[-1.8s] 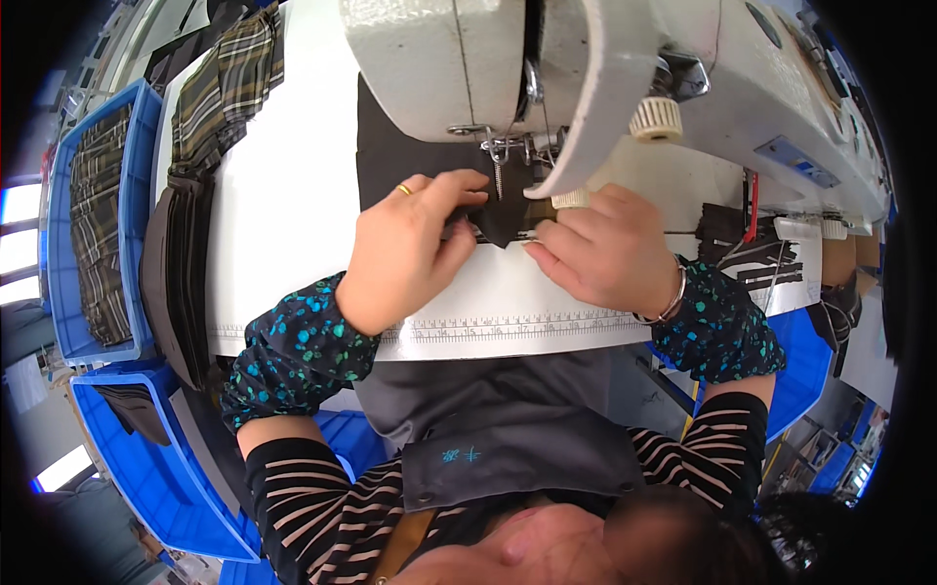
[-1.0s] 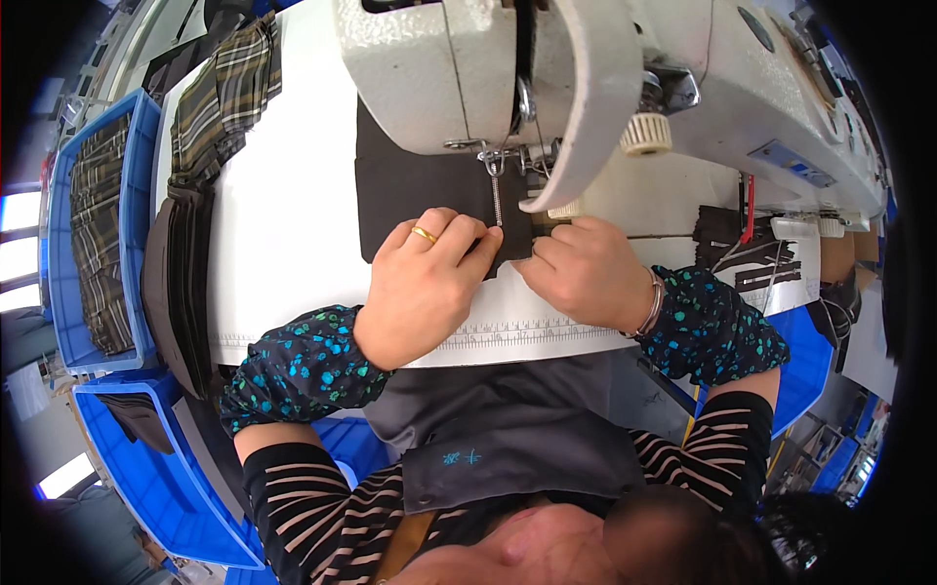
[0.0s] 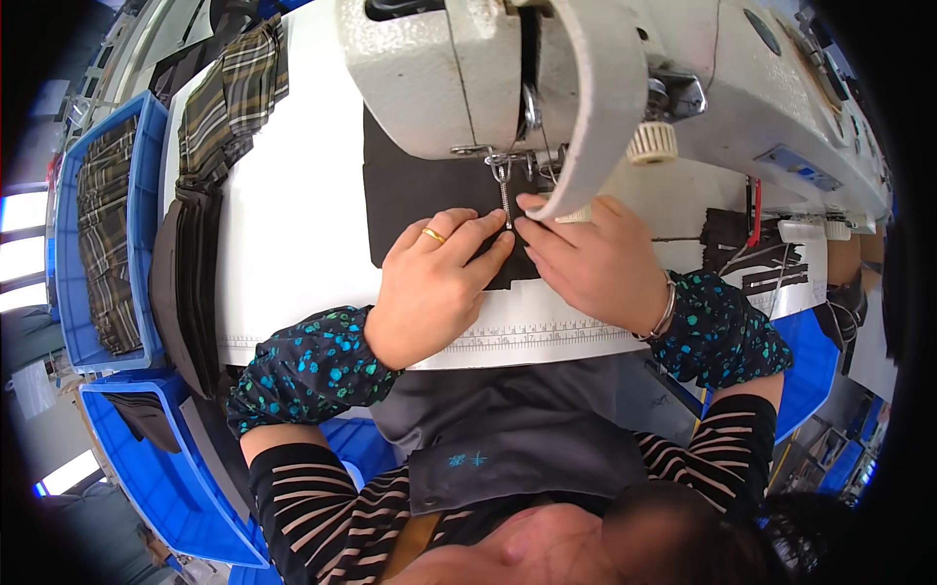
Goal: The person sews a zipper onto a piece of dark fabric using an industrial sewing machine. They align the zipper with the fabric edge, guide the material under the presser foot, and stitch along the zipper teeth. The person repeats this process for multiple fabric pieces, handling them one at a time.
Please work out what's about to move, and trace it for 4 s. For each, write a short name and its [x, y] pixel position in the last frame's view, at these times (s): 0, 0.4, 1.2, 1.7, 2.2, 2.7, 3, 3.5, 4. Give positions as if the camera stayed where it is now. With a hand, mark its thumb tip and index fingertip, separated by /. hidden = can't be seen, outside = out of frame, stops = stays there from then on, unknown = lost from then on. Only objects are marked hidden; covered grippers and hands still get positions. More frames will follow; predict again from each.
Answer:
dark fabric panel with zipper: [451, 187] [449, 185] [445, 161] [445, 167] [441, 167] [440, 161] stops
left hand: [472, 281]/[508, 234] [462, 282]/[495, 225] [454, 243]/[495, 193] [465, 247]/[500, 200] [495, 253]/[501, 194] [505, 235]/[496, 184] [499, 229]/[495, 183] [488, 218]/[501, 182] [490, 218]/[496, 183]
right hand: [540, 250]/[527, 227] [532, 258]/[524, 232] [532, 235]/[512, 197] [537, 235]/[537, 227] [537, 234]/[540, 227] [534, 220]/[529, 205] [533, 221]/[531, 208] [574, 172]/[565, 173] [542, 209]/[548, 195]

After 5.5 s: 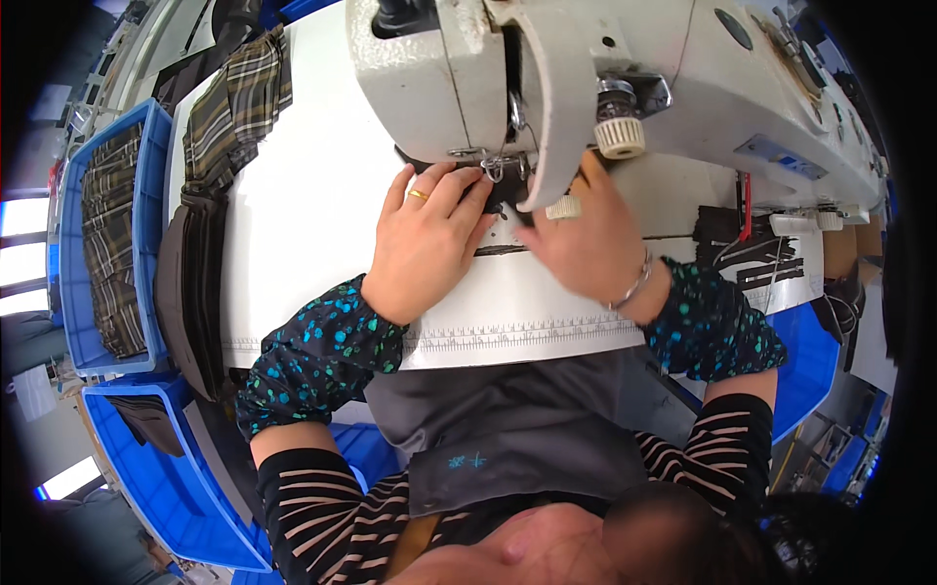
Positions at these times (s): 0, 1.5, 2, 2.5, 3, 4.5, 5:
dark fabric panel with zipper: [457, 164] [582, 181] [600, 186] [614, 188] [545, 172] [525, 176] [523, 181]
left hand: [484, 217]/[483, 181] [513, 202]/[540, 156] [530, 194]/[545, 162] [502, 217]/[533, 171] [444, 239]/[441, 219] [455, 152]/[471, 128] [460, 152]/[475, 127]
right hand: [521, 222]/[544, 209] [878, 200]/[869, 185] [774, 257]/[769, 233] [556, 272]/[567, 230] [546, 201]/[545, 194] [547, 207]/[531, 189] [540, 220]/[532, 192]

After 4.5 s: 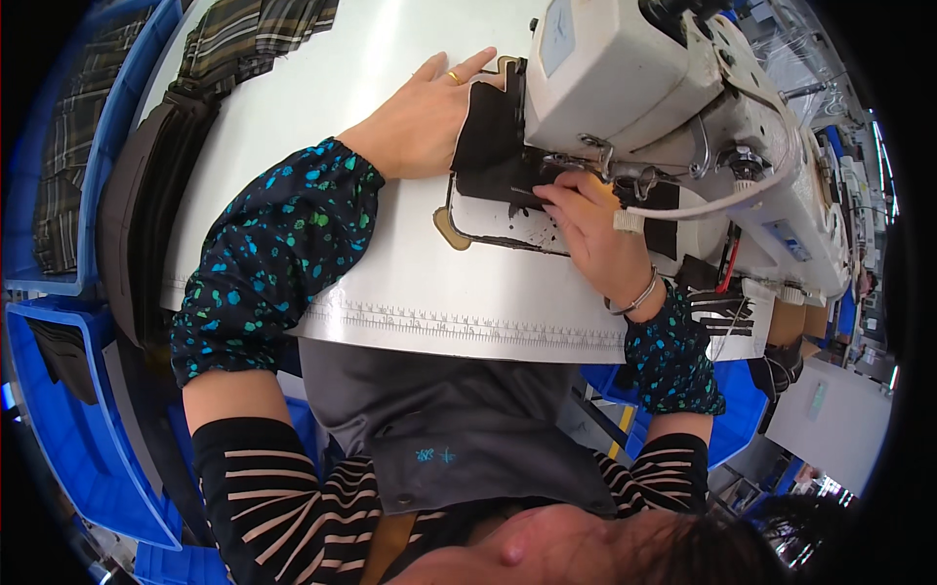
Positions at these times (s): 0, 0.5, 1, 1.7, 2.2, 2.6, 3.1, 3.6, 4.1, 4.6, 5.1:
dark fabric panel with zipper: [539, 178] [536, 182] [540, 175] [539, 176] [557, 184] [555, 183] [560, 183] [560, 181] [544, 182] [570, 175] [565, 178]
left hand: [476, 135]/[499, 118] [481, 137]/[502, 119] [481, 200]/[511, 179] [496, 209]/[515, 179] [503, 207]/[521, 174] [500, 207]/[519, 172] [498, 205]/[521, 174] [498, 205]/[521, 175] [495, 208]/[512, 175] [484, 206]/[504, 175] [451, 201]/[496, 170]
right hand: [553, 213]/[542, 192] [544, 223]/[543, 195] [526, 239]/[525, 182] [535, 239]/[541, 175] [873, 276]/[871, 272] [837, 295]/[839, 289] [857, 279]/[858, 271] [845, 286]/[841, 278] [827, 299]/[830, 299] [534, 199]/[555, 188] [534, 213]/[545, 196]

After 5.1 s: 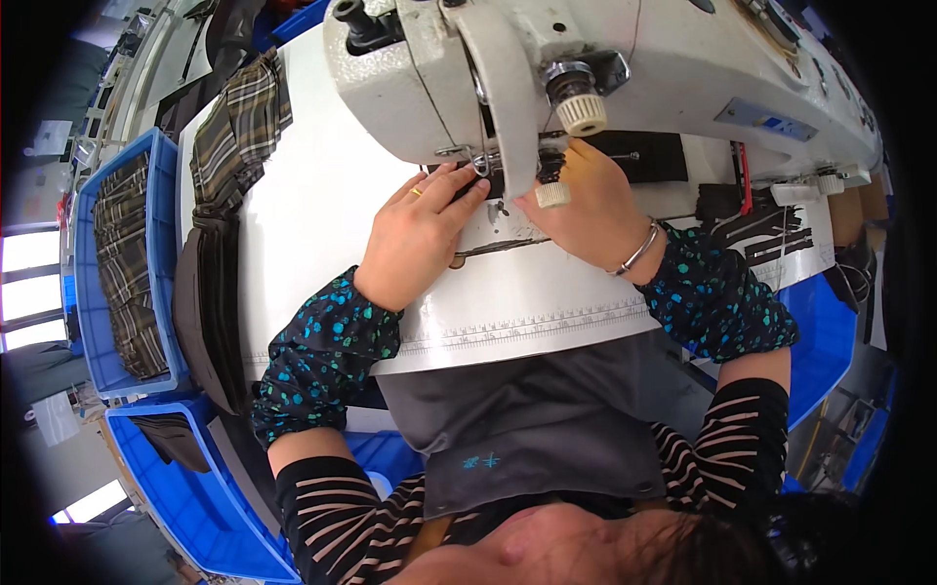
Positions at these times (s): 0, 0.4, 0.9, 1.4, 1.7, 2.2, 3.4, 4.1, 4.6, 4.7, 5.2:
dark fabric panel with zipper: [546, 161] [551, 161] [550, 155] [552, 155] [552, 154] [596, 208] [559, 266] [557, 268] [551, 262] stops
left hand: [452, 225]/[479, 182] [452, 225]/[481, 185] [447, 209]/[482, 179] [450, 212]/[473, 180] [451, 207]/[479, 180] [443, 214]/[460, 178] [493, 268]/[486, 199] [497, 263]/[488, 195] [494, 256]/[485, 190] [494, 255]/[485, 189] [490, 251]/[478, 187]
right hand: [530, 207]/[533, 187] [536, 201]/[539, 188] [534, 195]/[532, 178] [533, 193]/[525, 173] [527, 198]/[523, 173] [521, 267]/[527, 231] [520, 264]/[514, 209] [526, 254]/[529, 199] [525, 249]/[529, 194] [524, 248]/[531, 193] [529, 247]/[545, 204]

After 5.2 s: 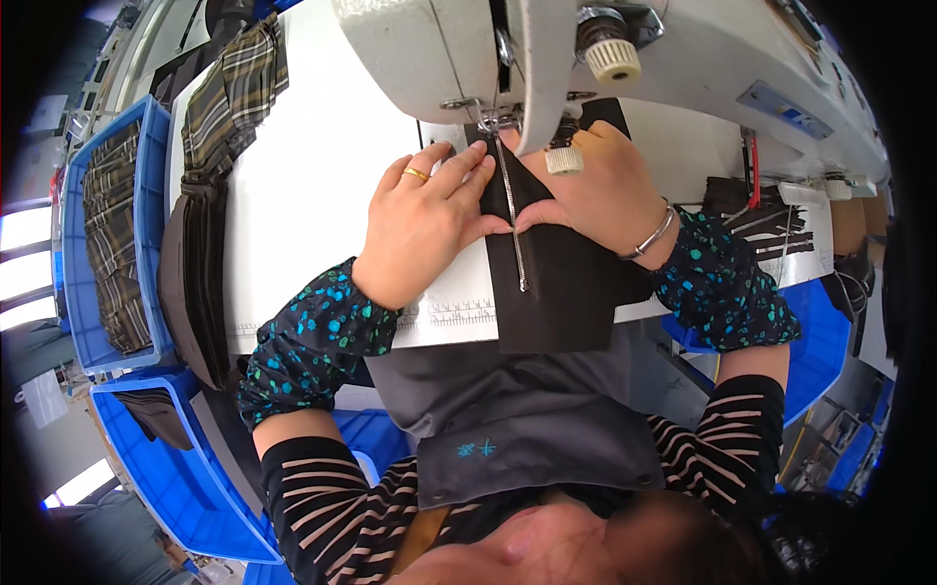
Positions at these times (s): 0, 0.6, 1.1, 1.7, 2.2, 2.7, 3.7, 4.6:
dark fabric panel with zipper: [556, 238] [567, 203] [556, 219] [579, 208] [566, 225] [563, 213] [554, 195] [557, 156]
left hand: [494, 227]/[485, 159] [494, 299]/[494, 280] [496, 313]/[504, 292] [511, 313]/[498, 294] [486, 331]/[485, 317] [460, 310]/[473, 283] [500, 236]/[499, 164] [504, 264]/[501, 207]
right hand: [534, 226]/[553, 182] [563, 290]/[541, 272] [597, 295]/[574, 236] [627, 303]/[610, 283] [627, 338]/[630, 334] [526, 336]/[511, 288] [527, 255]/[523, 177] [535, 272]/[529, 210]

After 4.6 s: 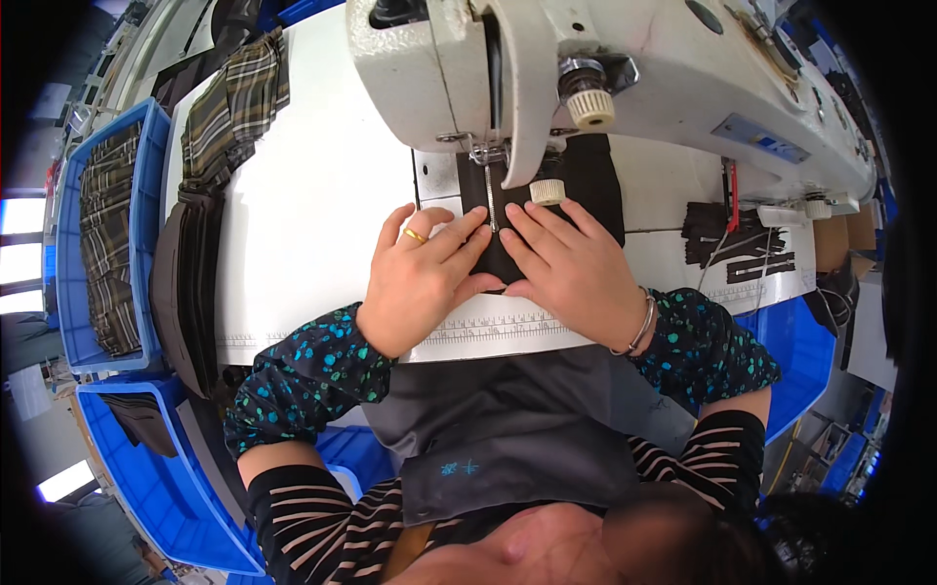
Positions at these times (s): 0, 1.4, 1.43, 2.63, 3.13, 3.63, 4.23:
dark fabric panel with zipper: [539, 183] [515, 174] [516, 174] [563, 204] [563, 211] [567, 209] [576, 213]
left hand: [485, 286]/[483, 231] [489, 226]/[480, 183] [489, 224]/[480, 183] [488, 234]/[476, 187] [492, 249]/[489, 188] [495, 235]/[493, 179] [492, 233]/[484, 192]
right hand: [514, 294]/[510, 235] [514, 218]/[506, 179] [514, 217]/[506, 179] [514, 247]/[518, 210] [511, 240]/[518, 203] [515, 230]/[521, 199] [514, 228]/[516, 185]

